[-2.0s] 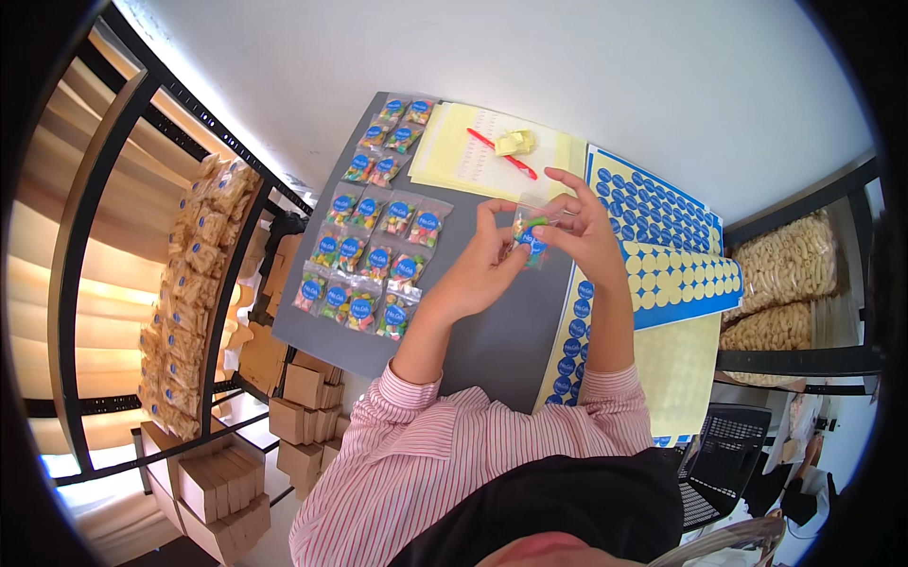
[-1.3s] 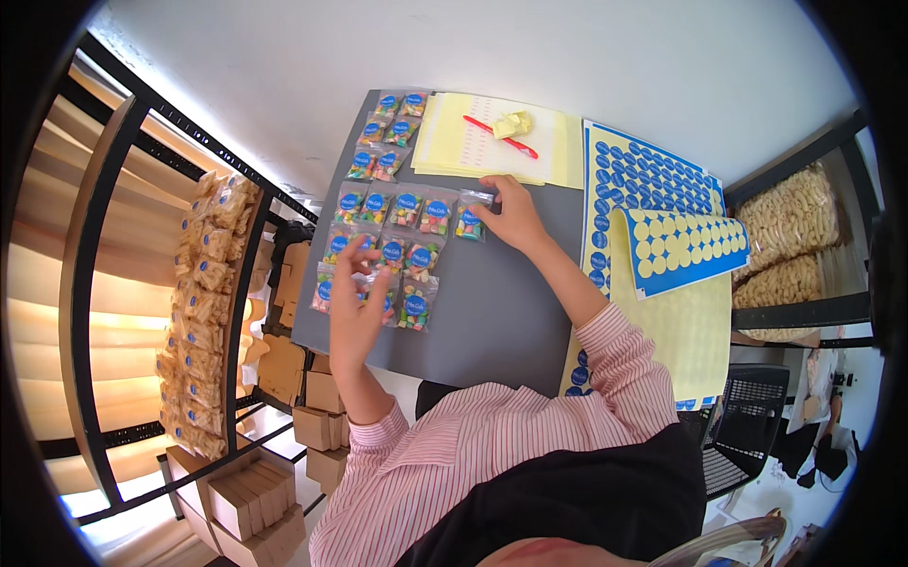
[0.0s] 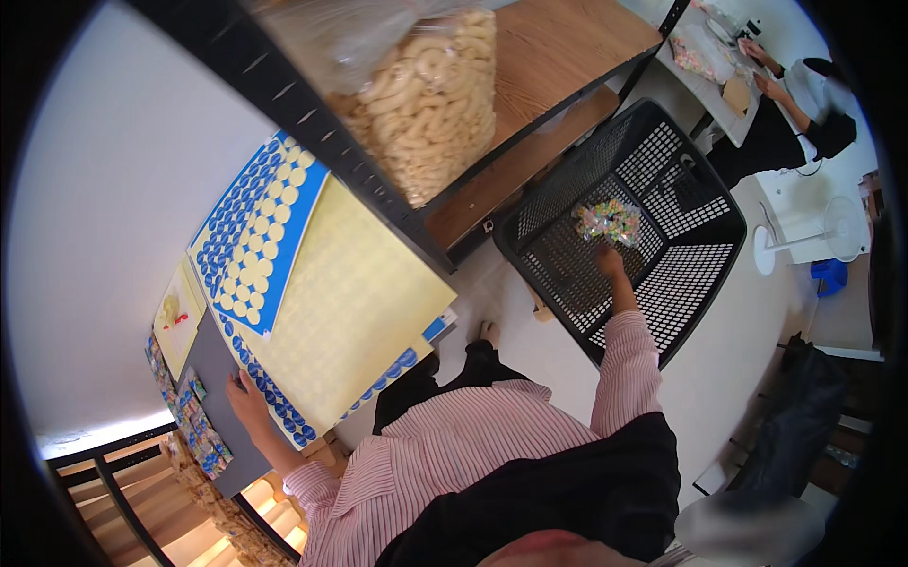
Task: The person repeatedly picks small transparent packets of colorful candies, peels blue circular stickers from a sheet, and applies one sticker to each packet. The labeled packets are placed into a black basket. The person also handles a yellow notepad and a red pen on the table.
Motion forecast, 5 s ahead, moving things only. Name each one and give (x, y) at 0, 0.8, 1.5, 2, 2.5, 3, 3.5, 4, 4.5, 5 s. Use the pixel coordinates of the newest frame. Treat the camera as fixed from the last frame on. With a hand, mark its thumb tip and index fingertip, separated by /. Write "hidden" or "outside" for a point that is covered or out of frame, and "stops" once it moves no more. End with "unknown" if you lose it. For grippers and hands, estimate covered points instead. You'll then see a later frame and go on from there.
small clear candy packet: hidden hidden (653, 196) (262, 290) (159, 353) (154, 354) (159, 350) (165, 345) (209, 299) (229, 290)
right hand: (591, 254)/(595, 247) (573, 239)/(576, 225) (647, 202)/(668, 192) (267, 281)/(250, 276) (156, 350)/(135, 320) (149, 349)/(149, 344) (160, 343)/(158, 340) (165, 334)/(164, 330) (206, 232)/(207, 222) (238, 207)/(237, 200)

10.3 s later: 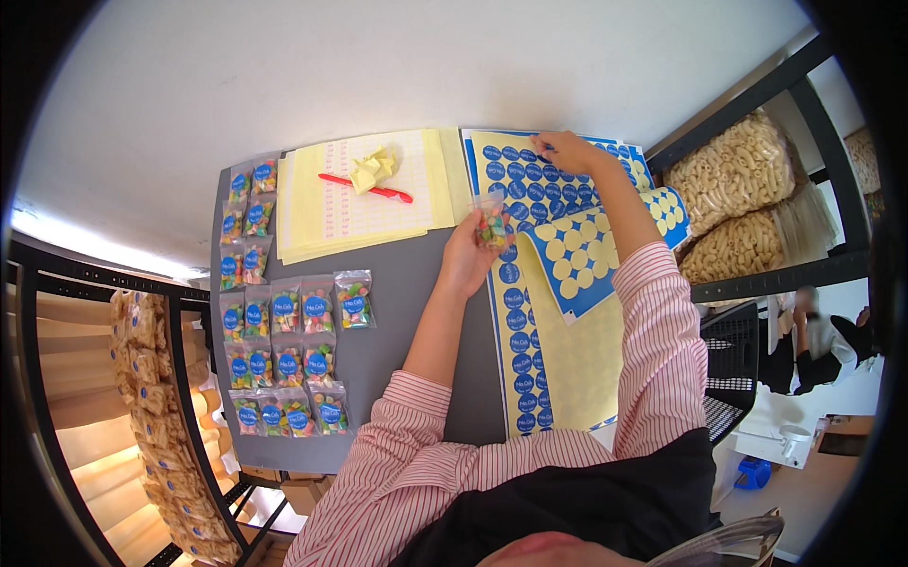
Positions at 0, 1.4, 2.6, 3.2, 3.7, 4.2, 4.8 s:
small clear candy packet: (492, 224) (474, 206) (482, 205) (491, 206) (382, 339) (350, 359) (353, 364)
round blue sticker: (548, 147) (485, 195) (481, 211) (494, 212) (380, 344) (350, 362) (354, 372)
left hand: (471, 208)/(491, 202) (466, 199)/(474, 188) (487, 214)/(483, 186) (502, 232)/(488, 183) (540, 238)/(532, 213) (493, 240)/(484, 222) (463, 242)/(456, 228)
right hand: (541, 148)/(539, 147) (492, 193)/(490, 187) (492, 206)/(486, 180) (500, 185)/(494, 160) (379, 304)/(366, 284) (355, 334)/(341, 316) (534, 341)/(539, 331)

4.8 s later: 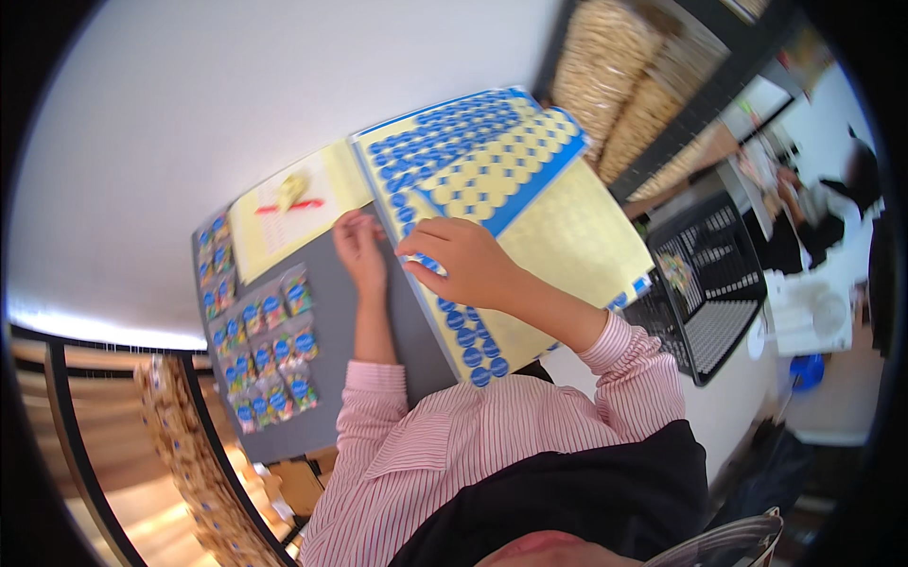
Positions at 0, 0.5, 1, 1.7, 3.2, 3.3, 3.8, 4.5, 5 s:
small clear candy packet: hidden hidden hidden hidden (531, 235) (518, 240) (466, 245) (459, 254) (457, 258)
left hand: (365, 220)/(356, 212) (494, 282)/(487, 260) (600, 276)/(598, 257) (638, 260)/(644, 247) (525, 251)/(517, 235) (511, 247)/(501, 229) (452, 233)/(452, 229) (456, 243)/(451, 239) (433, 241)/(436, 244)
right hand: (414, 268)/(410, 256) (700, 271)/(698, 264) (649, 298)/(649, 297) (645, 285)/(646, 278) (542, 258)/(549, 207) (525, 259)/(531, 209) (480, 238)/(480, 228) (467, 244)/(466, 237) (473, 247)/(469, 240)

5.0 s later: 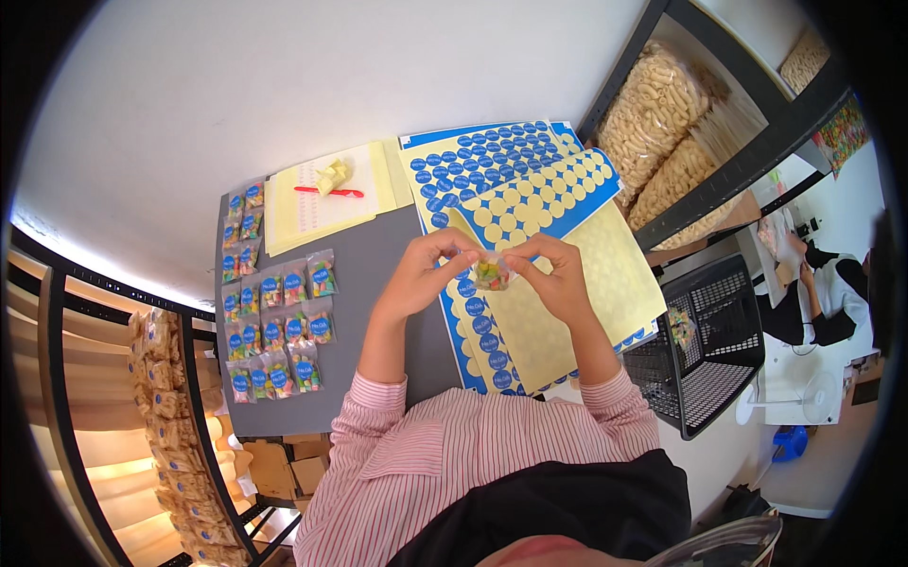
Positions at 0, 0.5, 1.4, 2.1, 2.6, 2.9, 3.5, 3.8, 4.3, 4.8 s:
small clear candy packet: (491, 271) (419, 210) (429, 217) stops
left hand: (472, 250)/(474, 255) (405, 192)/(412, 190) (417, 198)/(426, 197) stops
right hand: (508, 264)/(506, 256) (505, 162)/(502, 153) (464, 151)/(471, 140) (469, 138)/(471, 138) (473, 138)/(471, 138) stops

